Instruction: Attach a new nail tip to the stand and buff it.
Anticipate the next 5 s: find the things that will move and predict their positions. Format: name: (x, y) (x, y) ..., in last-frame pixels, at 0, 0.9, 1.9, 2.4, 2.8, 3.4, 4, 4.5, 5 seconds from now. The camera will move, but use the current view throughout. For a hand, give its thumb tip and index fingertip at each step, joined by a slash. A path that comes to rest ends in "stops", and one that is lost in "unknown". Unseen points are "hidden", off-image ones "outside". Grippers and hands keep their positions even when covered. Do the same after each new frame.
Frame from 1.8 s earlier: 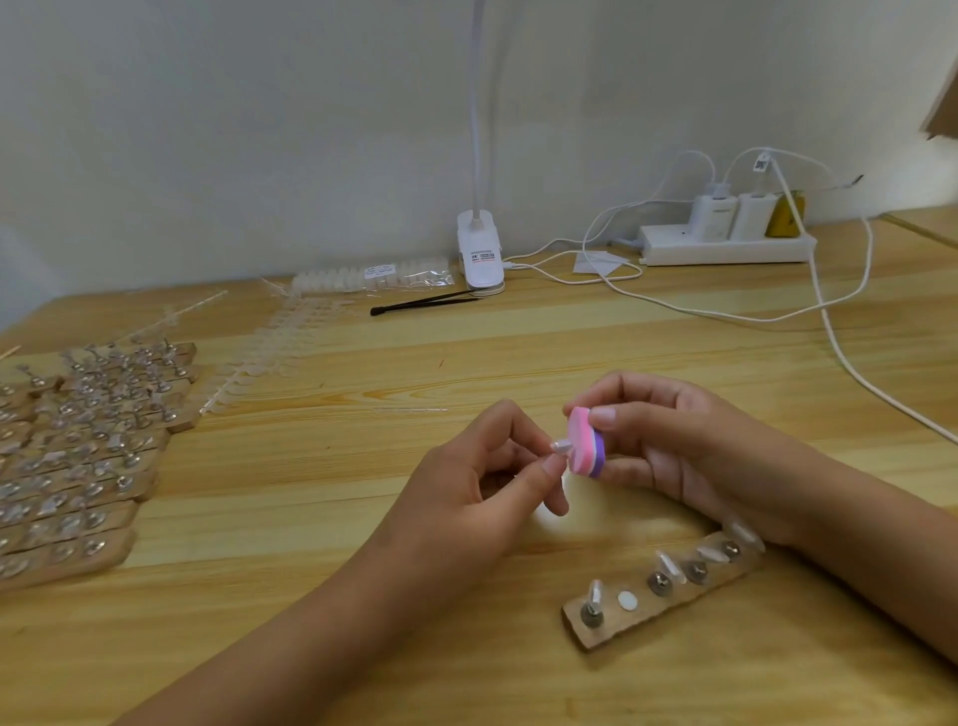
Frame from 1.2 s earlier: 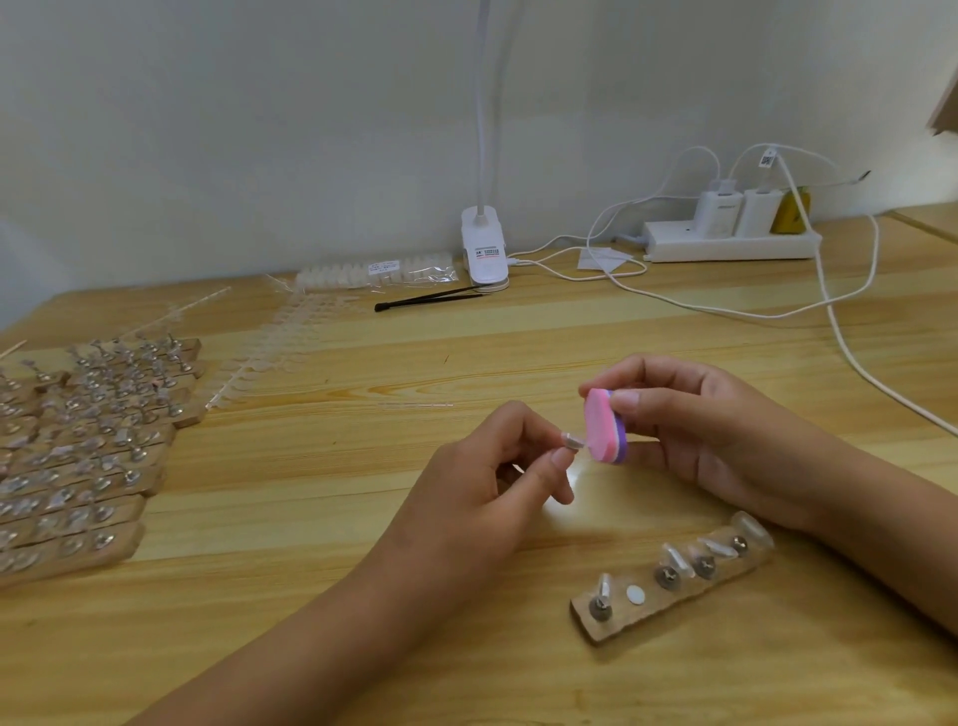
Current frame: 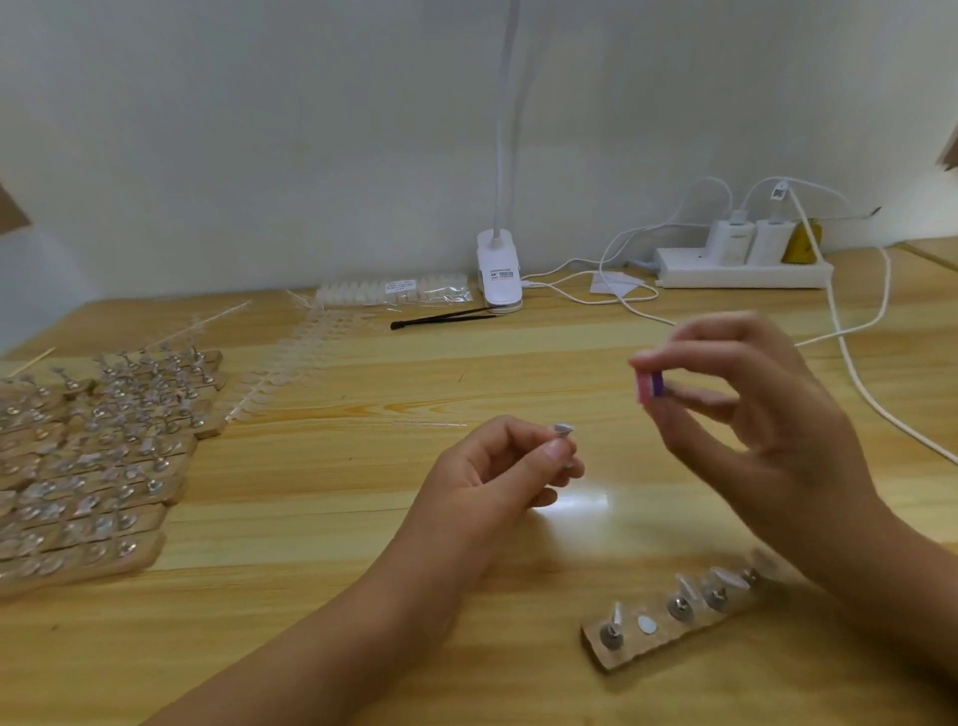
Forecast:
pink and purple nail buffer: (650, 385) (723, 485) (711, 496) (595, 449) (591, 436) (609, 414) (592, 445) (601, 440) (589, 468)
cardboard strip with nail stands: (683, 612) (684, 617) (591, 670) (626, 662) stops
nail tip on metal stand: (561, 433) (559, 432) (553, 486) (555, 430) (557, 435) (562, 442) (561, 446) (568, 440) (573, 442)
left hand: (571, 444)/(576, 455) (565, 445)/(573, 447) (567, 492)/(555, 515) (566, 440)/(562, 452) (573, 440)/(566, 459) (569, 452)/(584, 464) (572, 458)/(587, 461) (568, 462)/(588, 454) (584, 462)/(592, 451)
right hand: (650, 408)/(638, 372) (710, 474)/(682, 469) (688, 472)/(640, 468) (601, 463)/(580, 424) (597, 443)/(579, 409) (603, 439)/(589, 402) (599, 455)/(582, 415) (603, 464)/(582, 428) (596, 473)/(583, 439)

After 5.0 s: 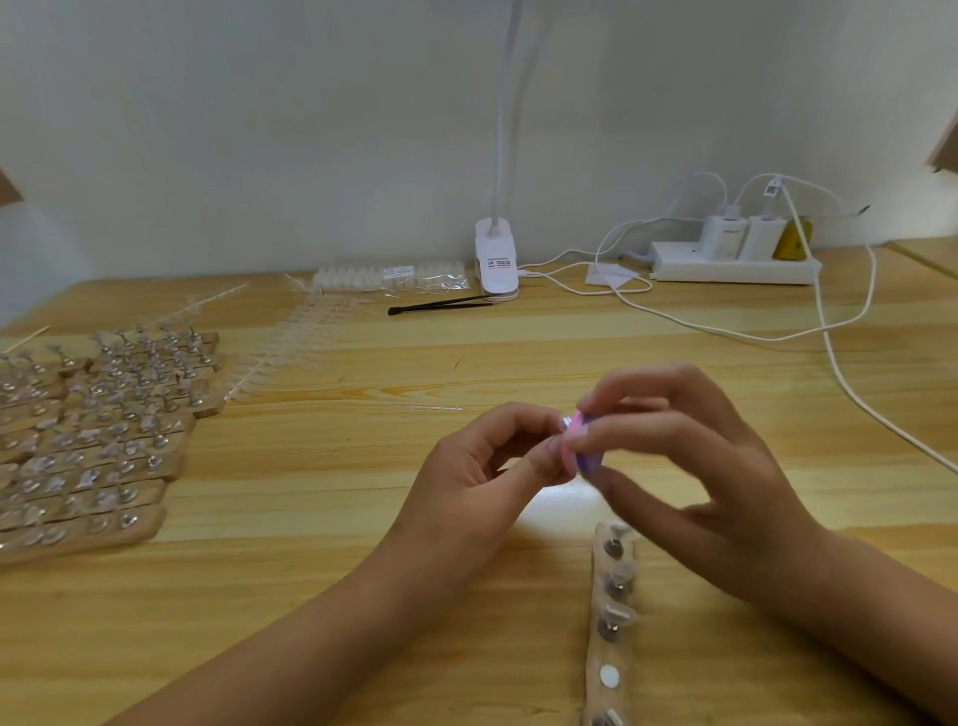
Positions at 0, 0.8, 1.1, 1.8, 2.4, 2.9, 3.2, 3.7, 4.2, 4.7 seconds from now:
pink and purple nail buffer: (581, 448) (577, 444) (576, 446) (601, 405) (582, 437) (586, 439) (596, 424) (605, 423) (592, 437) (598, 419)
nail tip on metal stand: (566, 424) (547, 436) (546, 440) (530, 415) (557, 431) (560, 431) (560, 434) (559, 421) (569, 433) (567, 430)
left hand: (576, 442)/(584, 433) (561, 448)/(576, 446) (535, 410)/(579, 435) (549, 432)/(546, 421) (566, 446)/(570, 448) (564, 449)/(578, 453) (564, 453)/(578, 458) (558, 432)/(575, 428) (565, 451)/(576, 451) (571, 445)/(577, 445)
right hand: (588, 453)/(575, 420) (586, 451)/(563, 428) (586, 456)/(560, 435) (607, 424)/(592, 379) (588, 449)/(567, 427) (589, 453)/(574, 424) (592, 445)/(582, 415) (604, 440)/(605, 404) (587, 456)/(587, 422) (592, 438)/(588, 412)

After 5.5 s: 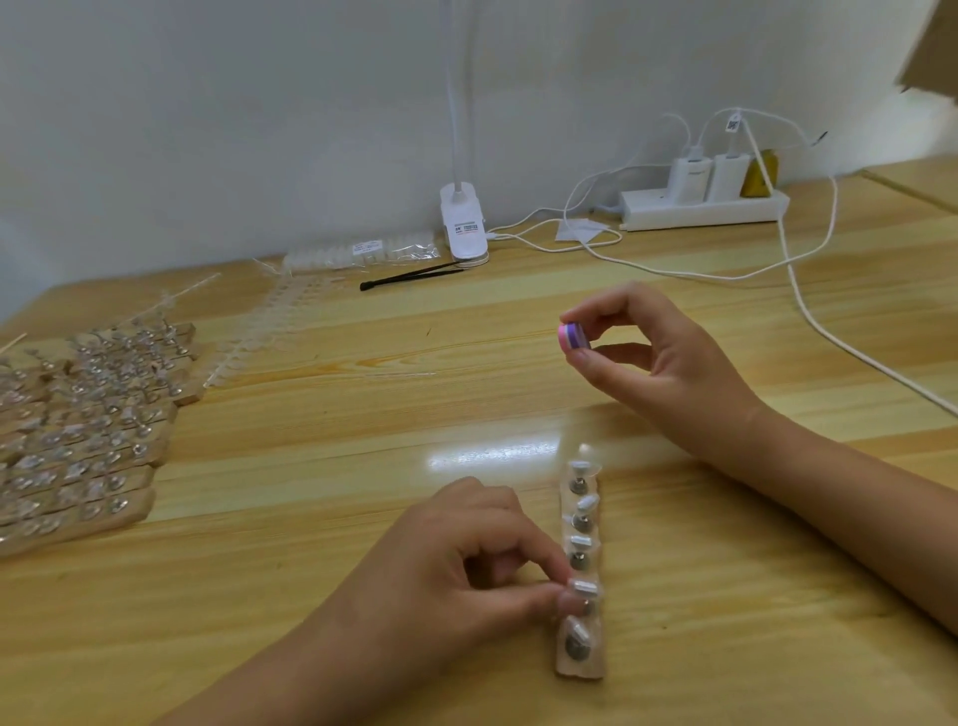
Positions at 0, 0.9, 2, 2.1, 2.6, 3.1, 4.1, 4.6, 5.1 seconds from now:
pink and purple nail buffer: (573, 338) (579, 327) (528, 399) (521, 418) (531, 401) (532, 404) (525, 421) (526, 409) (537, 384)
nail tip on metal stand: (584, 596) (557, 551) stops
nail tip on metal stand: (579, 554) (555, 481) (498, 403) (496, 403) (500, 405) (507, 410) (507, 409) (509, 414) (512, 416)
left hand: (593, 611)/(579, 577) (574, 498)/(558, 496) (503, 420)/(514, 416) (502, 419)/(513, 415) (513, 416)/(521, 413) (509, 422)/(525, 414) (505, 419)/(527, 419) (507, 427)/(520, 424) (505, 419)/(526, 417)
right hand: (567, 353)/(564, 325) (576, 338)/(568, 309) (531, 412)/(516, 387) (527, 420)/(512, 400) (530, 409)/(517, 378) (535, 404)/(526, 370) (525, 428)/(515, 401) (528, 421)/(515, 394) (543, 409)/(567, 368)

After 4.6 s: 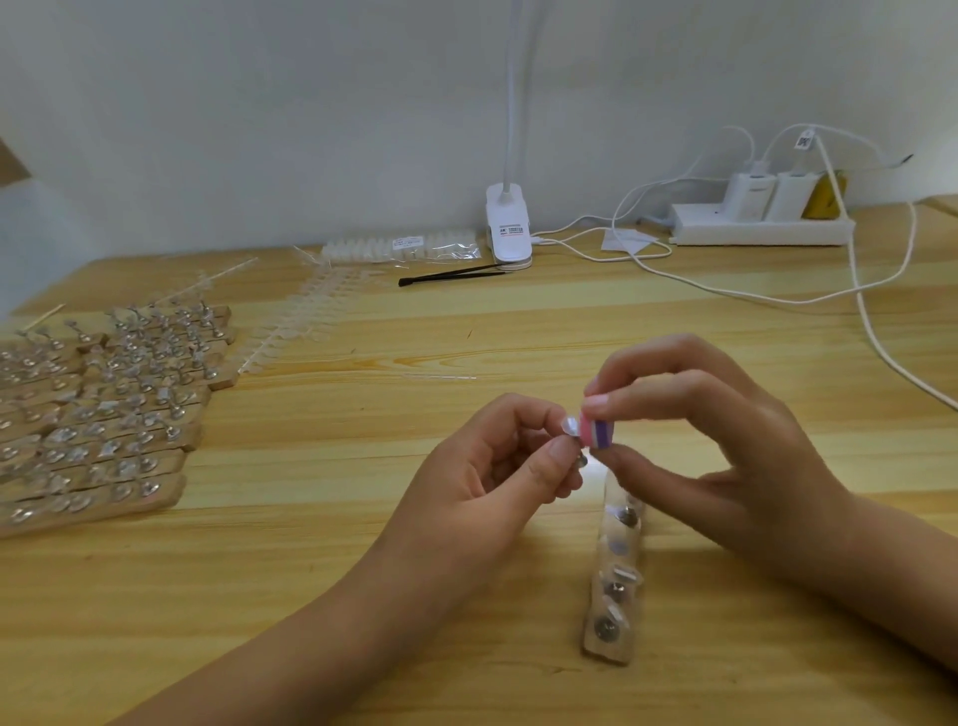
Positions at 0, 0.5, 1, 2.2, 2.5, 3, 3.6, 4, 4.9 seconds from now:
pink and purple nail buffer: (596, 428) (619, 403) (594, 428) (597, 424) (610, 386) (616, 379) (615, 370) (604, 393) (593, 412)
left hand: (575, 446)/(589, 444) (572, 437)/(593, 436) (568, 435)/(582, 427) (583, 447)/(586, 448) (573, 444)/(575, 451) (566, 447)/(583, 446) (563, 437)/(573, 434) (568, 439)/(564, 435) (582, 465)/(573, 457)
right hand: (596, 441)/(587, 410) (623, 431)/(657, 389) (601, 429)/(577, 387) (608, 425)/(587, 403) (613, 407)/(599, 385) (615, 398)/(602, 369) (624, 392)/(623, 337) (626, 405)/(602, 348) (616, 413)/(569, 373)

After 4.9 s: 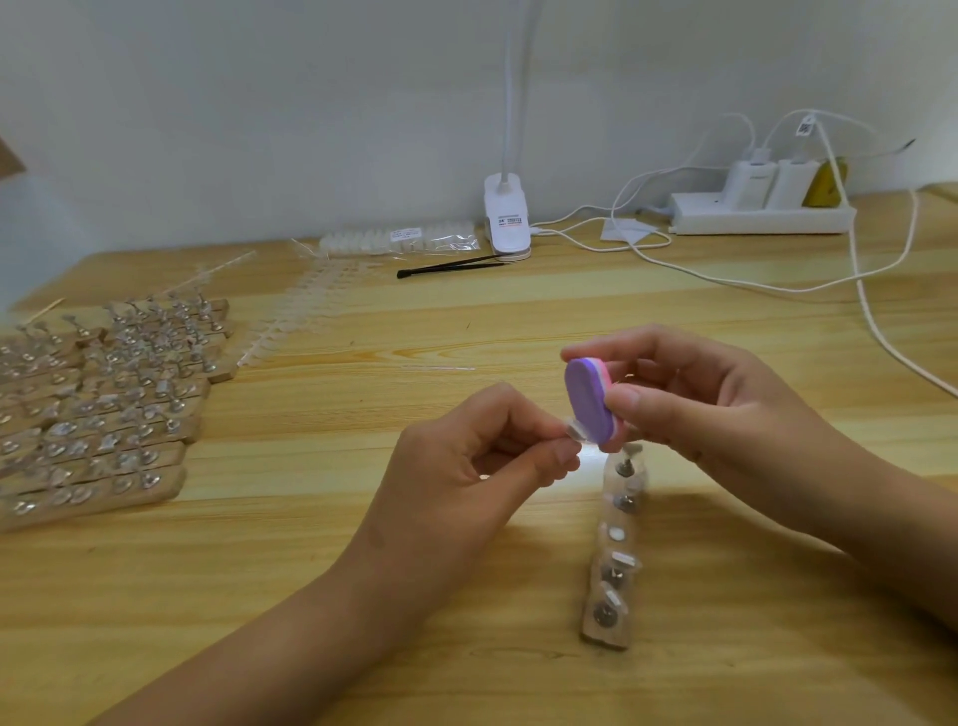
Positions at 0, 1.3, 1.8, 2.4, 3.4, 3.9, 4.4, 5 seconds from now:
pink and purple nail buffer: (591, 400) (586, 412) (629, 342) (629, 346) (634, 343) (597, 406) (596, 400) (607, 379)
nail tip on metal stand: (573, 433) (561, 412) (552, 409) (629, 535) stops
nail tip on metal stand: (629, 497) (629, 497) (629, 497) (629, 497) (572, 419) (565, 398) (565, 405) (569, 408)
left hand: (580, 453)/(571, 445) (565, 430)/(552, 434) (568, 427)/(555, 423) (619, 496)/(628, 478) (589, 437)/(602, 421) (568, 418)/(563, 418) (569, 421)/(568, 414) (574, 432)/(582, 417)
right hand: (614, 400)/(567, 361) (608, 412)/(563, 373) (645, 341)/(619, 306) (641, 343)/(617, 308) (654, 345)/(625, 306) (600, 408)/(578, 362) (603, 410)/(583, 357) (619, 390)/(596, 327)

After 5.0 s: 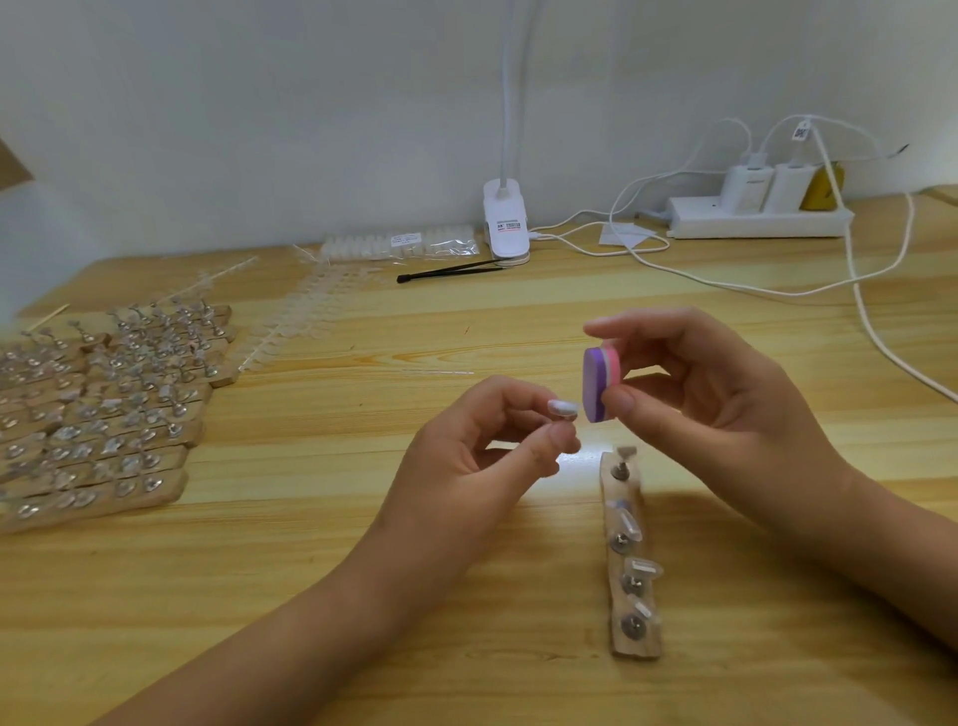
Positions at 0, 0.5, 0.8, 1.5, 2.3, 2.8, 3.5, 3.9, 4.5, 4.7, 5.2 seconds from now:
pink and purple nail buffer: (600, 383) (590, 406) (595, 403) (588, 422) (595, 395) (600, 388) (583, 433) (636, 394) (608, 433) (611, 440) (593, 415)
nail tip on metal stand: (563, 412) (562, 410) (565, 414) (560, 410) (561, 413) (565, 419) (556, 421) (547, 400) (552, 412) (551, 415) (558, 404)
left hand: (569, 435)/(576, 420) (576, 428)/(582, 422) (573, 435)/(591, 424) (572, 432)/(585, 424) (571, 432)/(585, 428) (582, 439)/(573, 437) (578, 436)/(564, 446) (562, 416)/(561, 407) (552, 421)/(574, 406) (551, 423)/(573, 410) (565, 422)/(568, 420)
right hand: (612, 394)/(589, 332) (600, 412)/(580, 384) (602, 412)/(581, 386) (596, 419)/(579, 395) (595, 406)/(581, 384) (598, 407)/(585, 378) (586, 432)/(564, 414) (625, 410)/(612, 368) (597, 438)/(569, 412) (602, 433)/(576, 415) (596, 412)/(575, 398)

